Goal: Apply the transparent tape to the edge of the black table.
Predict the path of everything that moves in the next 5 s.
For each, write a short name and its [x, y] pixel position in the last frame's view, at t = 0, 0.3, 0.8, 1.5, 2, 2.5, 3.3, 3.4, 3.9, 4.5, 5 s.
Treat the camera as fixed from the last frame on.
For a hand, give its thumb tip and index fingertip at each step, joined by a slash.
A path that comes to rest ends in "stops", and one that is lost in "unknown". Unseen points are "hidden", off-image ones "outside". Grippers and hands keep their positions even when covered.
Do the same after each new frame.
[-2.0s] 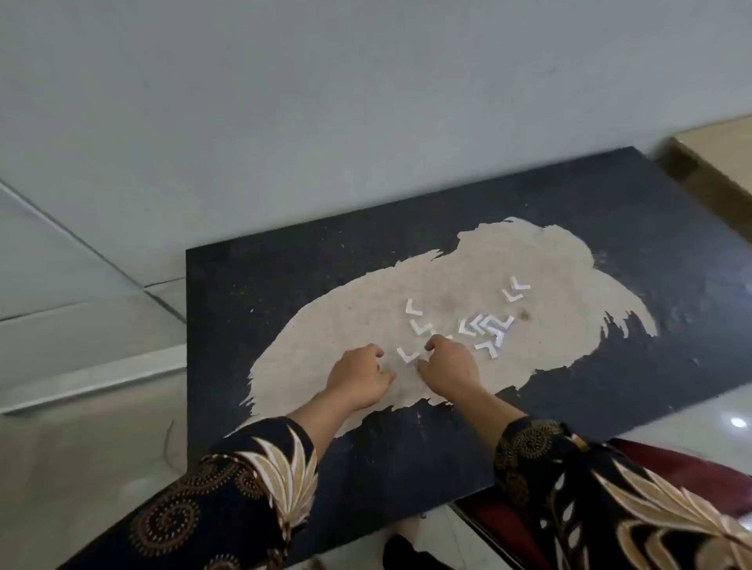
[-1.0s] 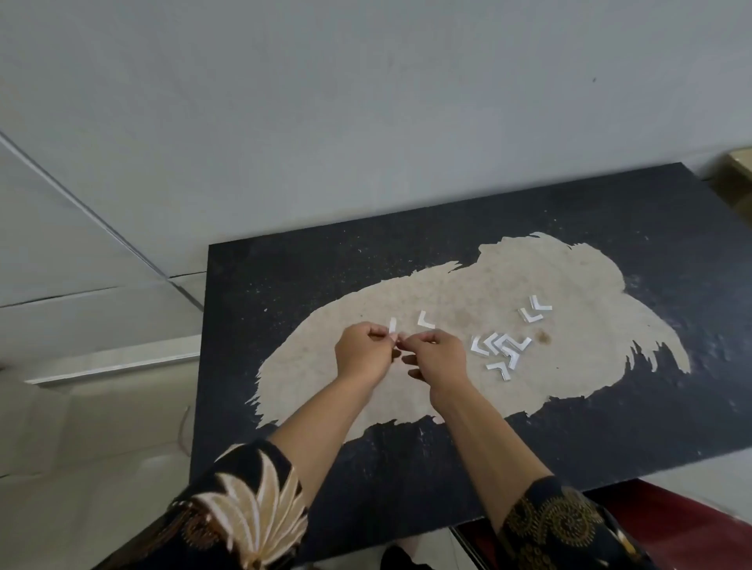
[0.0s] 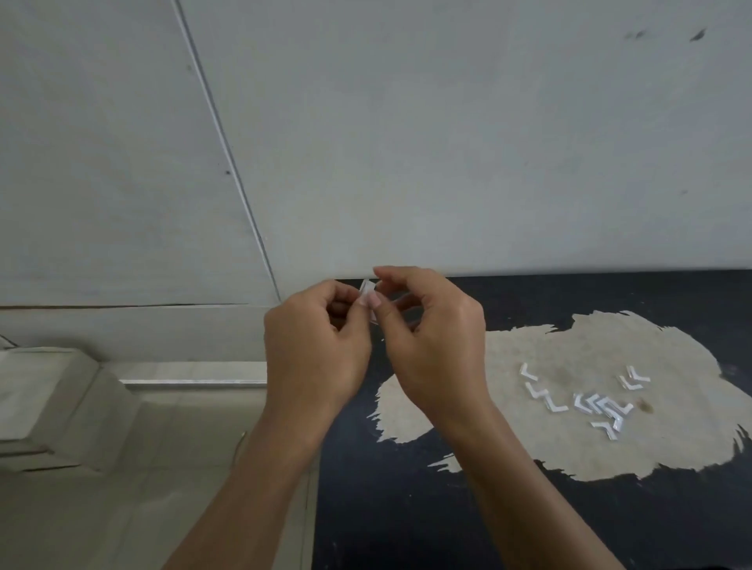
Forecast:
transparent L-shaped adhesive corner piece: [369, 295] [322, 303] [259, 303] [280, 282] [377, 247] [452, 210] [483, 240] [490, 244] [508, 257] [509, 260] [516, 259]
left hand: [365, 290]/[368, 301] [320, 300]/[326, 304] [256, 297]/[263, 310] [270, 262]/[279, 273] [374, 235]/[382, 251] [443, 200]/[453, 215] [477, 232]/[490, 243] [484, 235]/[495, 246] [507, 246]/[514, 254] stops
right hand: [376, 291]/[377, 272] [336, 307]/[328, 295] [272, 310]/[263, 295] [291, 273]/[291, 281] [390, 257]/[391, 249] [466, 211]/[458, 199] [492, 241]/[488, 234] [499, 245]/[496, 241] [508, 250]/[516, 254] [515, 246]/[520, 251] [525, 245]/[530, 252]

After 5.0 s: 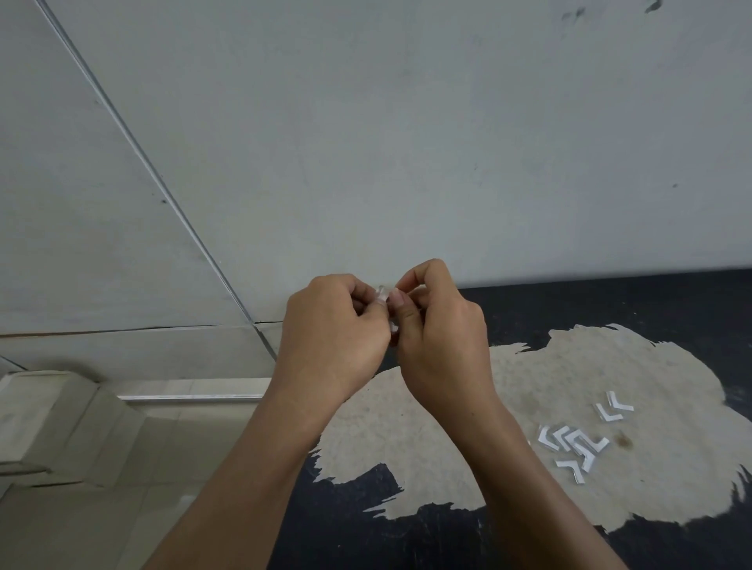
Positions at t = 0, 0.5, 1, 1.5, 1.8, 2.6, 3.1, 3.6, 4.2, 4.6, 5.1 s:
transparent L-shaped adhesive corner piece: [385, 302] [389, 305] [400, 310] [389, 316] [393, 336] [394, 446] [383, 414] [338, 358] [281, 316] [283, 306] [293, 300]
white L-shaped backing paper: hidden hidden hidden [397, 320] [402, 329] [450, 453] hidden hidden hidden hidden hidden
left hand: [381, 291]/[387, 302] [386, 296]/[395, 305] [396, 297]/[407, 302] [386, 297]/[397, 312] [382, 318]/[397, 326] [389, 430]/[393, 438] [382, 406]/[384, 402] [346, 360]/[331, 342] [278, 316]/[279, 308] [283, 305]/[279, 301] [292, 299]/[290, 299]
right hand: [394, 286]/[398, 295] [395, 291]/[399, 302] [409, 296]/[415, 305] [409, 300]/[413, 306] [415, 309]/[419, 315] [468, 444]/[461, 444] [414, 395]/[415, 397] [350, 361]/[352, 352] [288, 316]/[289, 305] [290, 302]/[292, 300] [297, 295]/[300, 296]

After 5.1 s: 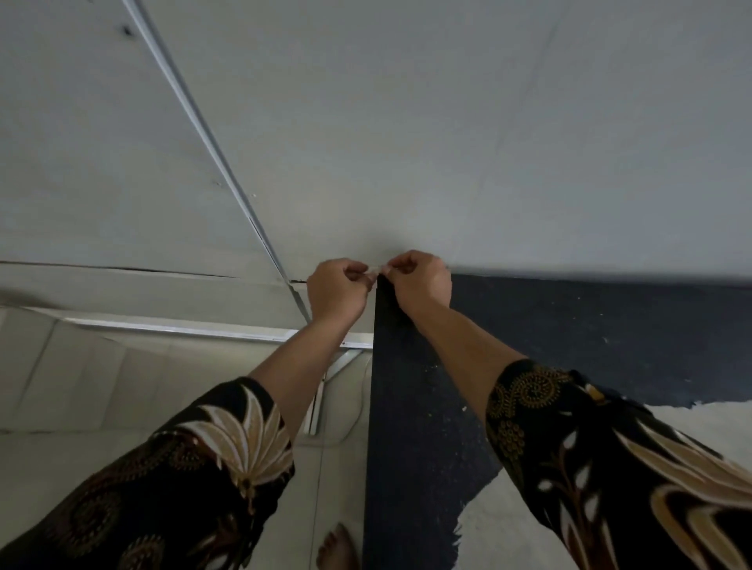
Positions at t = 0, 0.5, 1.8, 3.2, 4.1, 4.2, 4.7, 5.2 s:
left hand: [377, 272]/[370, 269] [379, 272]/[370, 266] [387, 267]/[370, 272] [379, 274]/[389, 313] [377, 276]/[391, 311] [378, 275]/[390, 311] [375, 273]/[389, 310] [389, 358]/[374, 336]
right hand: [385, 265]/[388, 266] [393, 264]/[394, 265] [384, 263]/[397, 269] [389, 263]/[395, 277] [392, 260]/[395, 276] [390, 260]/[395, 274] [387, 260]/[396, 278] [414, 362]/[431, 339]

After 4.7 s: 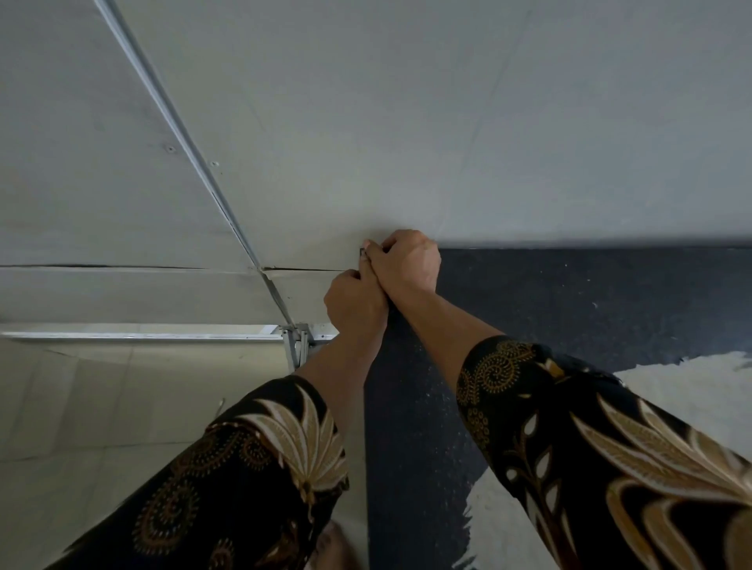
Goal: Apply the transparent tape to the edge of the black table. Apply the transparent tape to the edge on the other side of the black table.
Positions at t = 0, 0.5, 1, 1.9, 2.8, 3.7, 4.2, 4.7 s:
left hand: [358, 250]/[375, 290] [382, 338]/[363, 317] outside/[476, 525] outside outside unknown
right hand: [370, 236]/[380, 255] [409, 340]/[425, 314] outside/[586, 532] outside outside unknown

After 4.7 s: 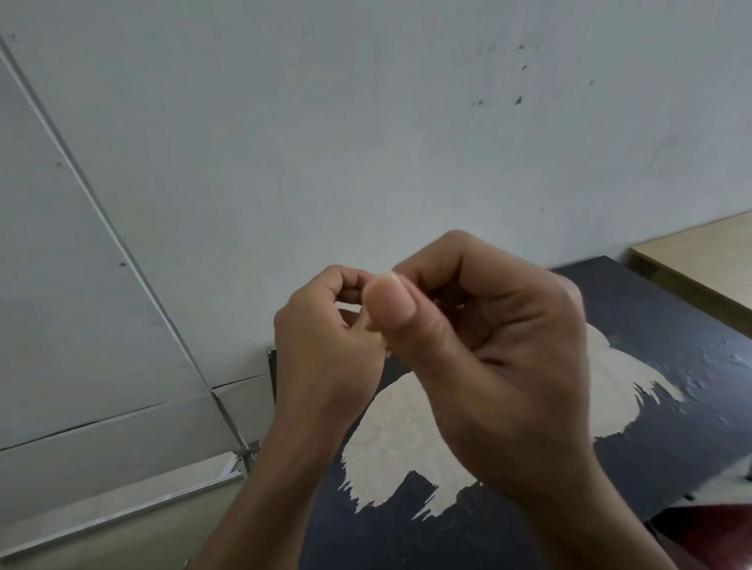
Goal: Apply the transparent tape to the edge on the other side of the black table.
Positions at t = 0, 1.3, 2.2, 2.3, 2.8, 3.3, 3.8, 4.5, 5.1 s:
transparent L-shaped adhesive corner piece: hidden [541, 294] [527, 277] [523, 276] [506, 281] [513, 279] [517, 287] [525, 295] [524, 296]
left hand: [380, 294]/[388, 309] [507, 294]/[554, 299] [498, 279]/[532, 282] [494, 280]/[528, 282] [476, 285]/[506, 287] [480, 284]/[511, 285] [487, 287]/[517, 288] [487, 294]/[521, 295] [484, 293]/[515, 296]
right hand: [365, 290]/[380, 326] [510, 293]/[496, 278] [501, 285]/[485, 274] [496, 285]/[485, 275] [482, 289]/[474, 282] [490, 286]/[481, 282] [486, 284]/[482, 281] [492, 288]/[498, 297] [493, 285]/[500, 296]

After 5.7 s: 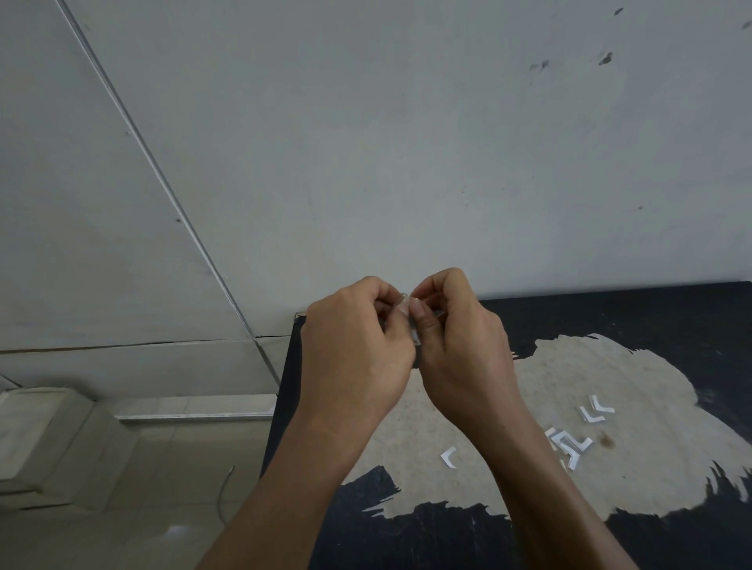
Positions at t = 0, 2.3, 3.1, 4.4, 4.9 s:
transparent L-shaped adhesive corner piece: [407, 311] [413, 314] [410, 425] [324, 446] [214, 528]
white L-shaped backing paper: hidden [423, 322] [460, 452] stops
left hand: [403, 305]/[410, 315] [418, 306]/[428, 309] [406, 418]/[407, 413] [318, 427]/[321, 425] [199, 516]/[205, 524]
right hand: [417, 296]/[416, 303] [436, 305]/[438, 312] [475, 450]/[465, 452] [328, 453]/[328, 451] [221, 542]/[216, 546]

